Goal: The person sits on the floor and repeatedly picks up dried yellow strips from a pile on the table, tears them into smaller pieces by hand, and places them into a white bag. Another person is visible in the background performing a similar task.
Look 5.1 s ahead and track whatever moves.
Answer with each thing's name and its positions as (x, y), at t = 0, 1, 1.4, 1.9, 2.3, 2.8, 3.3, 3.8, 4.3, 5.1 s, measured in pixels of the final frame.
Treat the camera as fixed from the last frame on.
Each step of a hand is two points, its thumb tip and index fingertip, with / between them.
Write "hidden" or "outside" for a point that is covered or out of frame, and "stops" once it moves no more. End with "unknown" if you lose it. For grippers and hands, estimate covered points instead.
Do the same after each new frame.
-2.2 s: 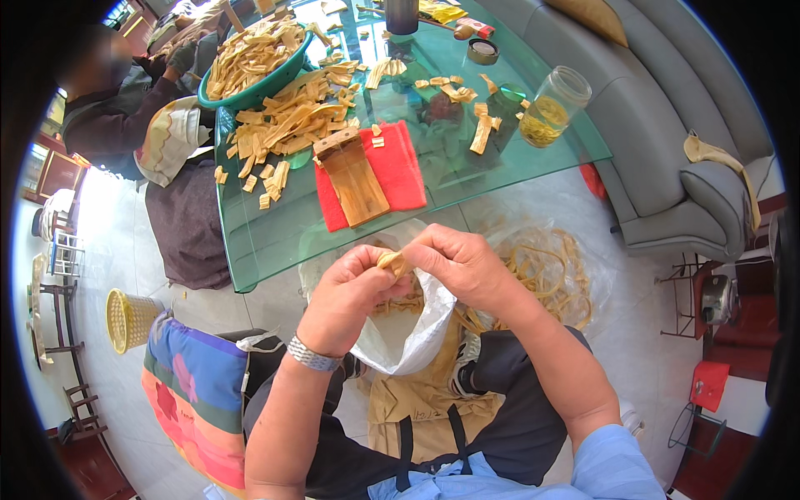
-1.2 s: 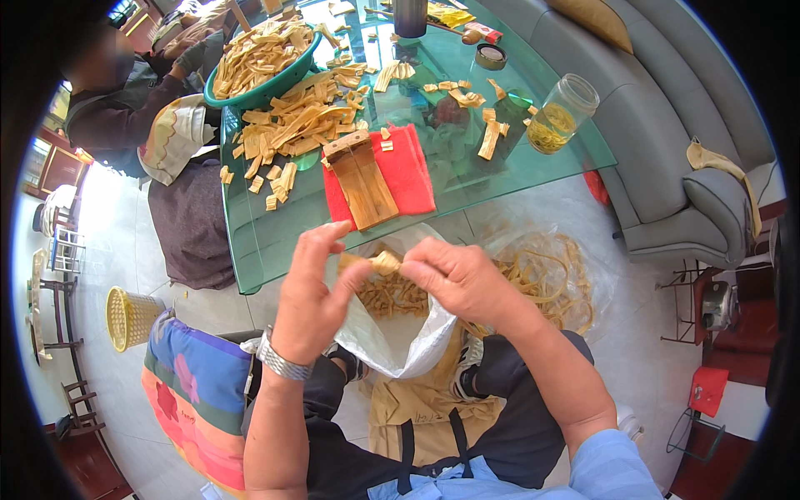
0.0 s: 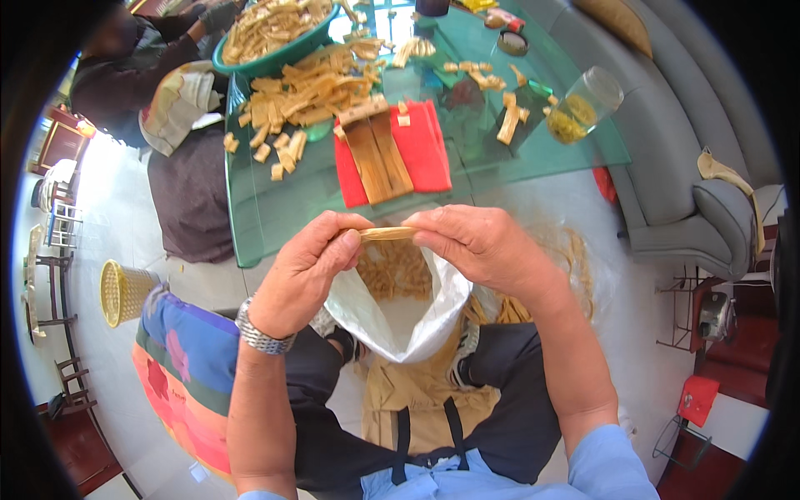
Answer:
long yellow tofu skin strip: (390, 234) (379, 227) (360, 279) (419, 207) (411, 228) (399, 244) (394, 232) (399, 225) (383, 225) (399, 262)
left hand: (359, 236)/(370, 237) (343, 189)/(378, 215) (394, 187)/(427, 184) (429, 232)/(448, 220) (399, 251)/(401, 255) (383, 238)/(396, 219) (383, 230)/(402, 220) (405, 232)/(408, 233) (344, 210)/(351, 217) (408, 279)/(393, 272)
right hand: (422, 241)/(416, 225) (407, 228)/(398, 214) (388, 264)/(378, 251) (421, 229)/(423, 211) (416, 213)/(417, 218) (403, 220)/(400, 241) (400, 222)/(408, 221) (415, 209)/(416, 221) (405, 235)/(412, 241) (408, 273)/(421, 271)

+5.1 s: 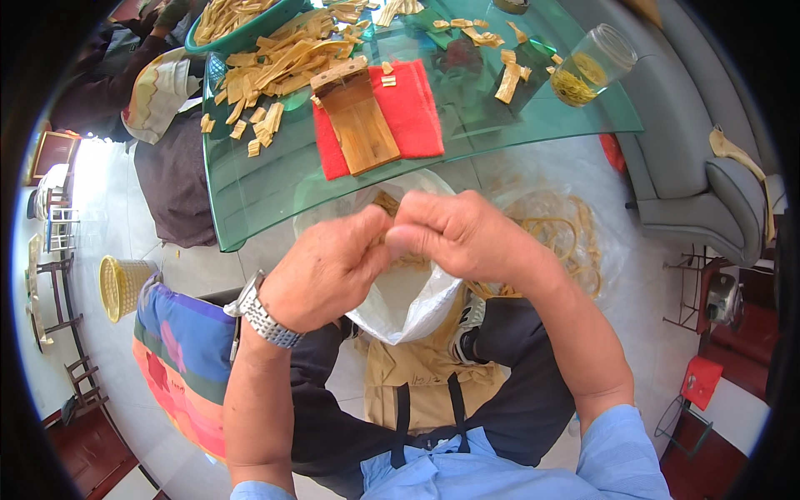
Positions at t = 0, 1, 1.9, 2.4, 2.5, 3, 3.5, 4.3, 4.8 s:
long yellow tofu skin strip: (388, 237) (594, 113) (597, 161) (551, 155) (545, 160) (463, 175) (444, 181) (425, 166) (423, 101)
short knotted tofu skin piece: hidden hidden hidden (392, 247) (391, 234) (379, 208) (369, 214) (361, 205) (352, 135)
left hand: (398, 256)/(381, 249) (389, 251)/(382, 241) (386, 264)/(379, 260) (413, 226)/(417, 237) (404, 215)/(414, 231) (363, 188)/(373, 188) (389, 203)/(392, 202) (338, 196)/(346, 198) (332, 135)/(338, 132)
right hand: (397, 250)/(413, 246) (592, 151)/(584, 152) (565, 182)/(578, 205) (518, 162)/(498, 189) (508, 165)/(477, 188) (432, 184)/(396, 208) (409, 213)/(408, 200) (383, 201)/(389, 208) (387, 130)/(384, 117)

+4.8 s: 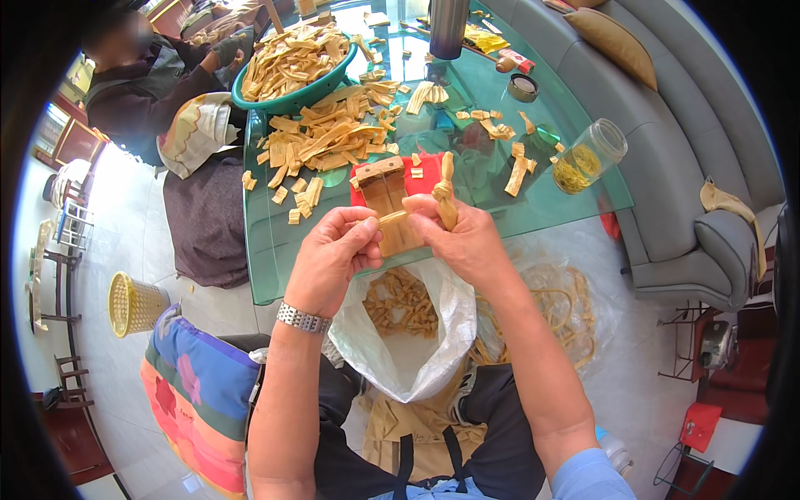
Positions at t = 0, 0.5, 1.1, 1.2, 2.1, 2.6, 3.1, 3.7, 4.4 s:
long yellow tofu skin strip: (445, 196) (427, 198) (455, 184) (517, 163) (502, 213) (575, 229) (567, 227) (522, 249) (433, 285)
short knotted tofu skin piece: (385, 221) (388, 224) (383, 252) (387, 276) hidden hidden hidden hidden hidden
left hand: (370, 221)/(373, 217) (379, 223)/(380, 223) (382, 249)/(375, 249) (385, 269)/(379, 266) (400, 315)/(397, 314) (406, 319)/(400, 315) (402, 332)/(396, 327) (422, 320)/(408, 321) (396, 289)/(399, 282)
right hand: (415, 220)/(411, 206) (410, 221)/(411, 221) (437, 194)/(441, 198) (474, 166)/(473, 177) (479, 219)/(465, 205) (560, 234)/(531, 229) (557, 231)/(541, 233) (490, 259)/(484, 254) (409, 305)/(416, 303)

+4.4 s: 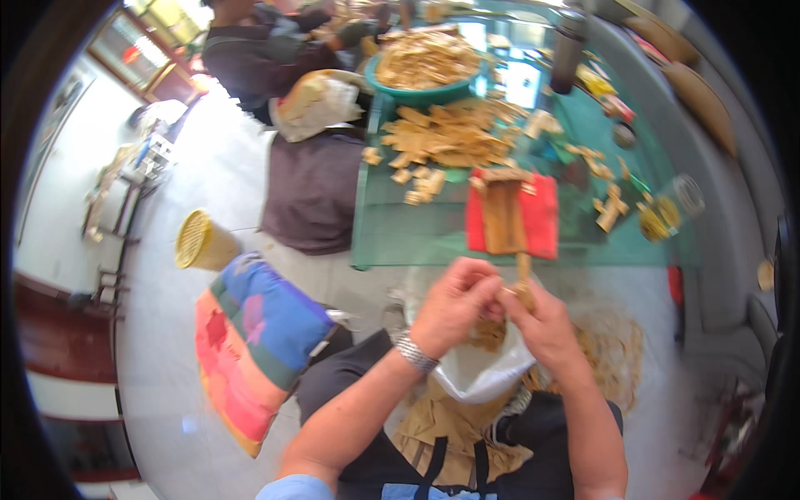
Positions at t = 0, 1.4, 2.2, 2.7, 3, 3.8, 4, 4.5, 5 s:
long yellow tofu skin strip: (522, 287) (527, 291) (511, 311) (514, 248) (509, 221) (503, 295) (494, 330) (533, 289) (526, 292)
left hand: (491, 283)/(494, 279) (510, 315)/(506, 264) (507, 314)/(506, 314) (489, 243)/(491, 240) (482, 216)/(483, 212) (501, 258)/(527, 296) (519, 269)/(541, 290) (534, 319)/(545, 321) (506, 305)/(514, 294)
right hand: (499, 299)/(502, 302) (523, 313)/(524, 309) (510, 320)/(516, 311) (544, 259)/(544, 246) (538, 234)/(536, 221) (515, 299)/(516, 285) (503, 327)/(503, 318) (526, 311)/(535, 296) (534, 279)/(526, 294)

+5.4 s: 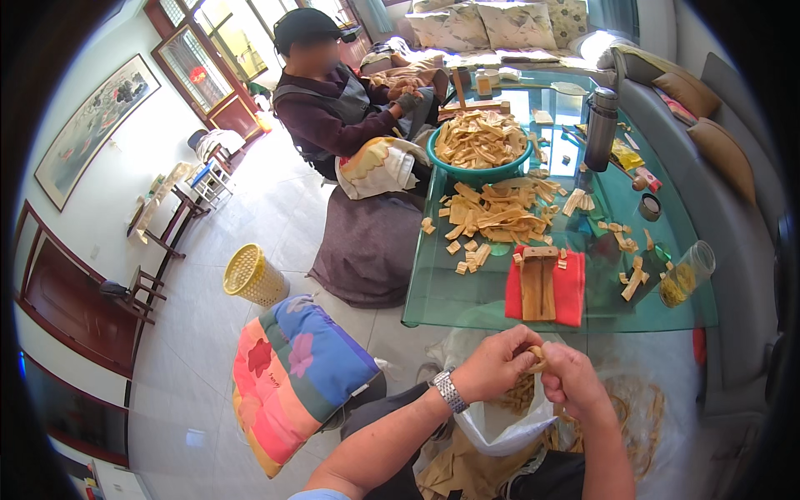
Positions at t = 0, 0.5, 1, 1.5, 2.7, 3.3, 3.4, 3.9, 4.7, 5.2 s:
long yellow tofu skin strip: (538, 359) (528, 346) (544, 338) (523, 340) (493, 412) (545, 294) (542, 298) (536, 332) (534, 363) (535, 366)
left hand: (536, 358)/(542, 347) (518, 353)/(529, 321) (518, 353)/(523, 329) (529, 341)/(533, 323) (491, 415)/(471, 418) (523, 293)/(527, 288) (521, 293)/(523, 290) (523, 309)/(520, 328) (529, 383)/(538, 383) (527, 356)/(535, 346)
right hand: (545, 352)/(540, 365) (533, 349)/(535, 341) (555, 337)/(546, 339) (539, 343)/(520, 353) (508, 422)/(530, 420) (570, 306)/(566, 289) (565, 307)/(560, 293) (552, 336)/(549, 319) (542, 349)/(547, 342) (542, 346)/(535, 363)

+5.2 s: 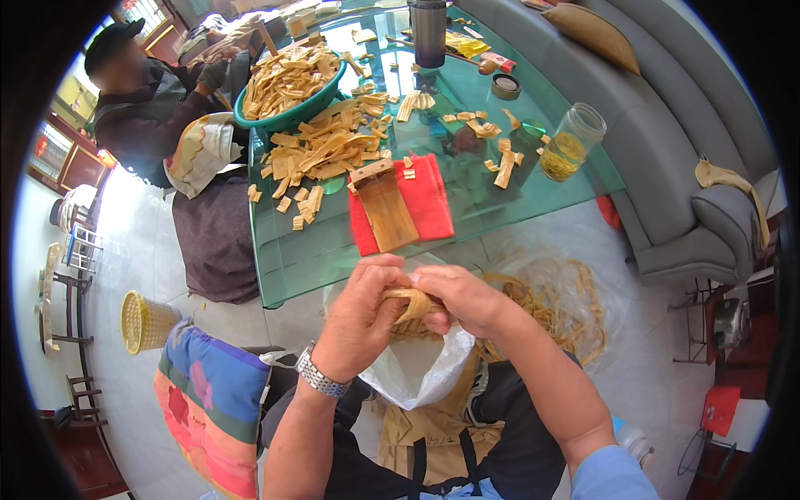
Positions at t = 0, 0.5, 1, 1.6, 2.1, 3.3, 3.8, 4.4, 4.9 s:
long yellow tofu skin strip: (414, 304) (401, 285) (408, 276) (389, 293) (408, 308) (432, 352) (416, 323) (396, 217) (408, 213)
left hand: (399, 296)/(403, 282) (396, 293)/(400, 270) (404, 289)/(402, 275) (360, 283)/(365, 271) (412, 315)/(398, 312) (424, 366)/(396, 385) (414, 334)/(403, 319) (368, 226)/(367, 220) (376, 243)/(369, 241)
right hand: (413, 277)/(414, 300) (411, 291)/(411, 278) (415, 278)/(419, 296) (420, 296)/(425, 295) (408, 312)/(410, 306) (449, 343)/(454, 340) (419, 325)/(433, 320) (431, 222)/(417, 204) (427, 224)/(421, 213)

